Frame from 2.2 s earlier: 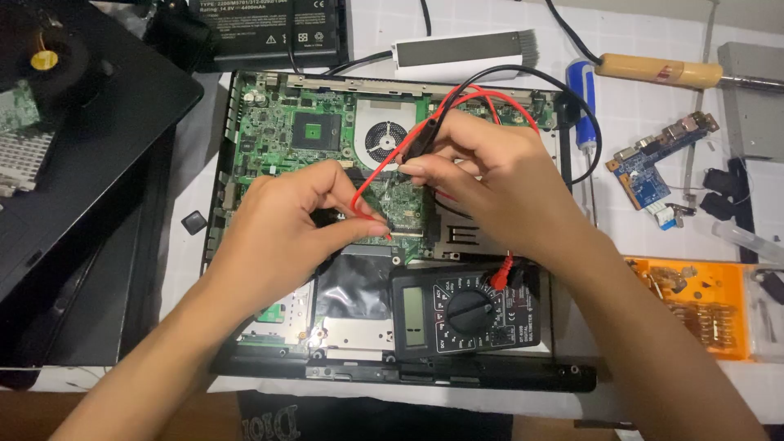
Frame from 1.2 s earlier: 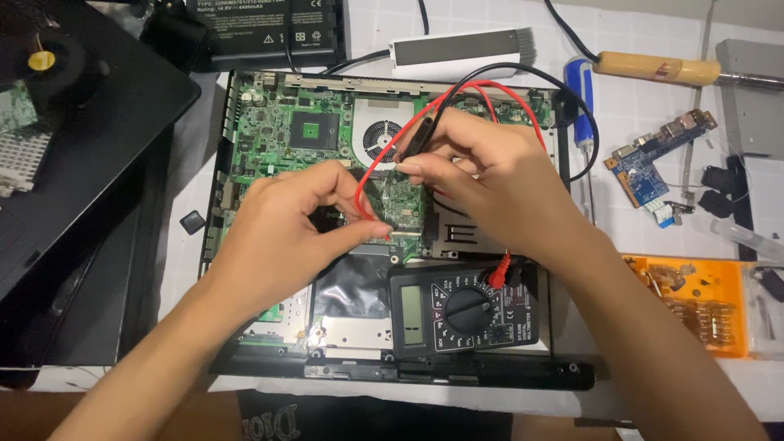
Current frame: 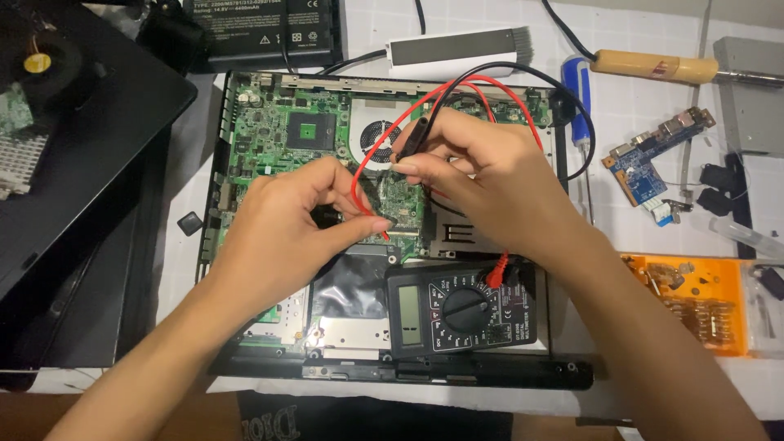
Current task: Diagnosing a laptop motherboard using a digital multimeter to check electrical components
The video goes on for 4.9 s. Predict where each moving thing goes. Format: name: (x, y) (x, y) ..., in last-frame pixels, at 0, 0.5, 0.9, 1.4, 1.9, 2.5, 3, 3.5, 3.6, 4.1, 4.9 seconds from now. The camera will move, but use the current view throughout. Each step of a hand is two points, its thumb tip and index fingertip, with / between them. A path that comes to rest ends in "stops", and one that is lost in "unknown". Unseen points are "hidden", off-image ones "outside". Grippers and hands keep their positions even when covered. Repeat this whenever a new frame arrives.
red multimeter test lead: (359, 206) (359, 206) (359, 209) (373, 182) (369, 179) (372, 181) (371, 182) (366, 177) stops
left hand: (385, 224)/(354, 216) (384, 224)/(353, 216) (384, 226)/(363, 219) (396, 205)/(376, 193) (390, 198)/(370, 195) (394, 199)/(358, 200) (391, 201)/(361, 198) (389, 190)/(360, 188) (390, 189)/(361, 187) (392, 188)/(359, 188) (392, 195)/(377, 185)
right hand: (406, 166)/(413, 171) (405, 165)/(412, 169) (407, 165)/(422, 176) (405, 169)/(429, 173) (408, 166)/(437, 177) (411, 166)/(440, 174) (407, 167)/(436, 178) (407, 165)/(430, 175) (405, 165)/(432, 176) stops

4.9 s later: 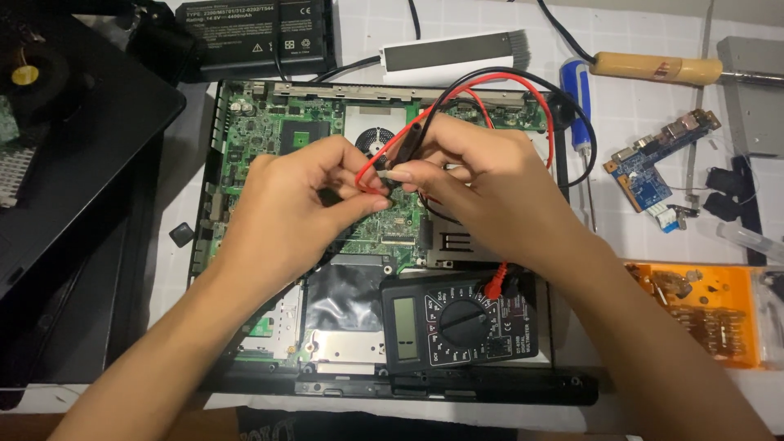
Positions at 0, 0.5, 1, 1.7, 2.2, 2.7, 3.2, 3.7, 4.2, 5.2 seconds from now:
red multimeter test lead: (360, 184) (358, 181) (382, 189) (379, 190) (378, 191) (379, 190) (378, 193) (377, 193) (377, 193) (387, 193)
left hand: (387, 203)/(370, 193) (388, 200)/(369, 198) (411, 202)/(412, 201) (406, 199)/(404, 198) (404, 198)/(407, 198) (402, 199)/(405, 199) (402, 199)/(404, 201) (401, 199)/(403, 201) (401, 199)/(404, 198) (397, 217)/(402, 224)

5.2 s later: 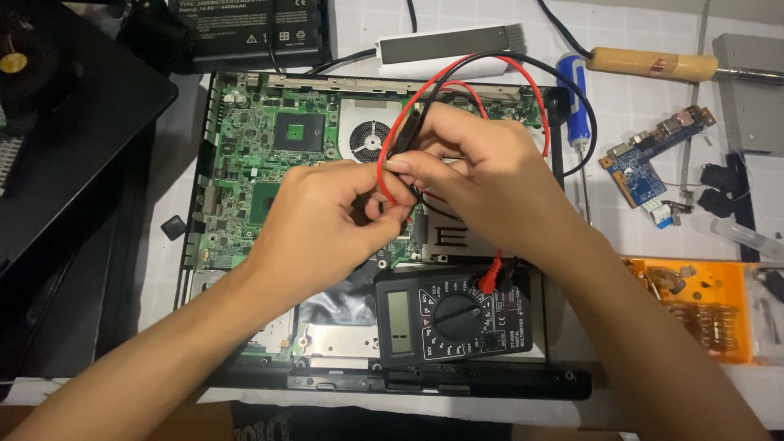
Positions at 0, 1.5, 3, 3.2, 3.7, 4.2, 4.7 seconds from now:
red multimeter test lead: (382, 187) (374, 191) (289, 138) (256, 125) (293, 162) (300, 174) (303, 176)
left hand: (392, 212)/(397, 219) (390, 213)/(397, 221) (324, 164)/(312, 132) (268, 142)/(269, 121) (304, 180)/(301, 160) (313, 193)/(304, 190) (313, 193)/(306, 188)
right hand: (397, 161)/(418, 172) (397, 161)/(415, 175) (397, 164)/(392, 152) (395, 164)/(402, 168) (400, 163)/(397, 160) stops

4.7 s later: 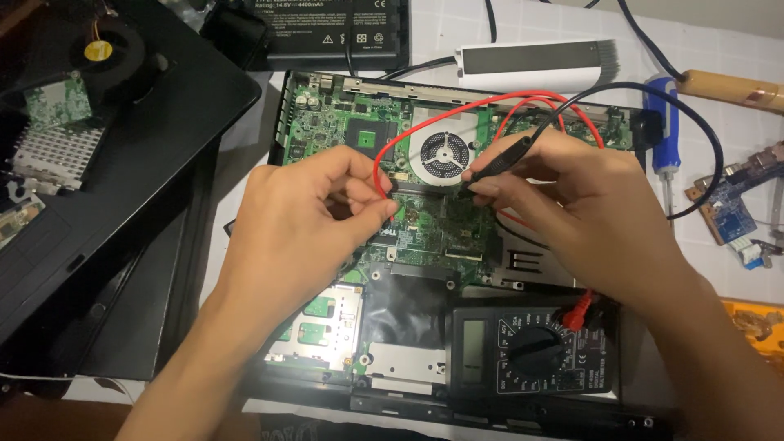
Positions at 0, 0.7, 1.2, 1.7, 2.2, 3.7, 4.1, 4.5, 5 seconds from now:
red multimeter test lead: (380, 189) (378, 193) (375, 193) (374, 193) (374, 195) (367, 217) stops
left hand: (387, 207)/(382, 203) (388, 214)/(380, 210) (385, 212)/(381, 211) (384, 212)/(380, 210) (384, 212)/(380, 210) (380, 238)/(362, 236) stops

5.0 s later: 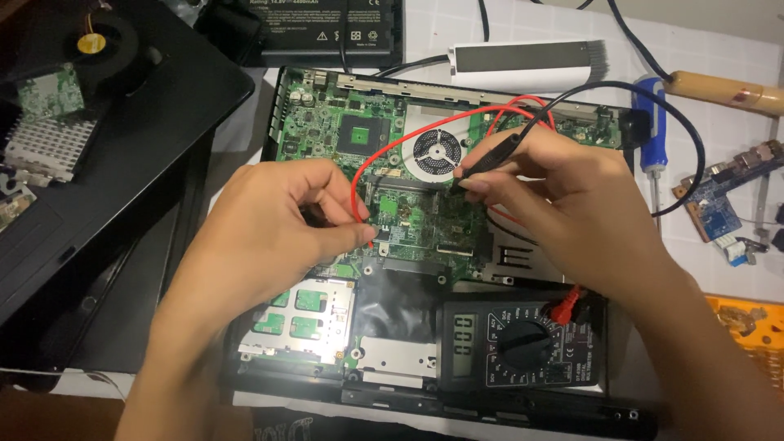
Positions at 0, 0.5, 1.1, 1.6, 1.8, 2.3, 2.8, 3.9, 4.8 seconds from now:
red multimeter test lead: (356, 212) (356, 212) (355, 212) (314, 137) (303, 133) (323, 147) (327, 153) (332, 157) (334, 158)
left hand: (370, 237)/(353, 232) (368, 236)/(353, 233) (369, 236)/(351, 234) (324, 152)/(323, 146) (313, 148)/(313, 137) (335, 163)/(335, 157) (333, 169)/(332, 166) (339, 171)/(334, 174) (339, 172)/(335, 172)

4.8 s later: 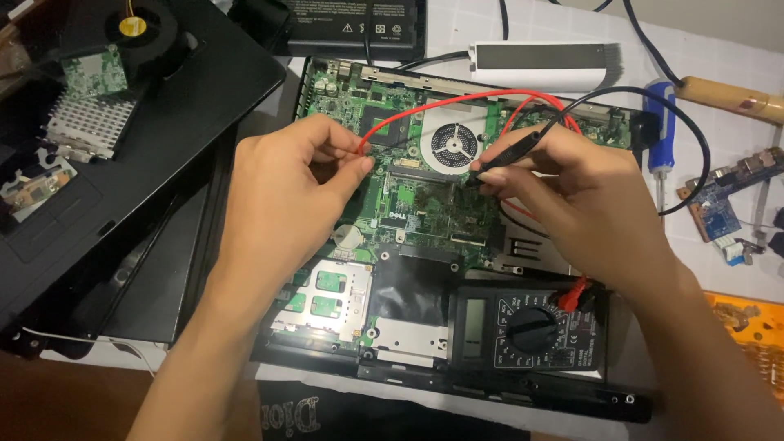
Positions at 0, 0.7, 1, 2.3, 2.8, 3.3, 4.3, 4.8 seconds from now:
red multimeter test lead: (361, 148) (360, 148) (359, 149) (360, 149) (360, 148) (360, 149) (362, 153) (364, 182)
left hand: (365, 161)/(361, 162) (367, 161)/(362, 163) (366, 161)/(363, 164) (363, 163)/(363, 161) (366, 161)/(361, 163) (365, 161)/(360, 163) (368, 166)/(370, 160) (377, 202)/(364, 201)

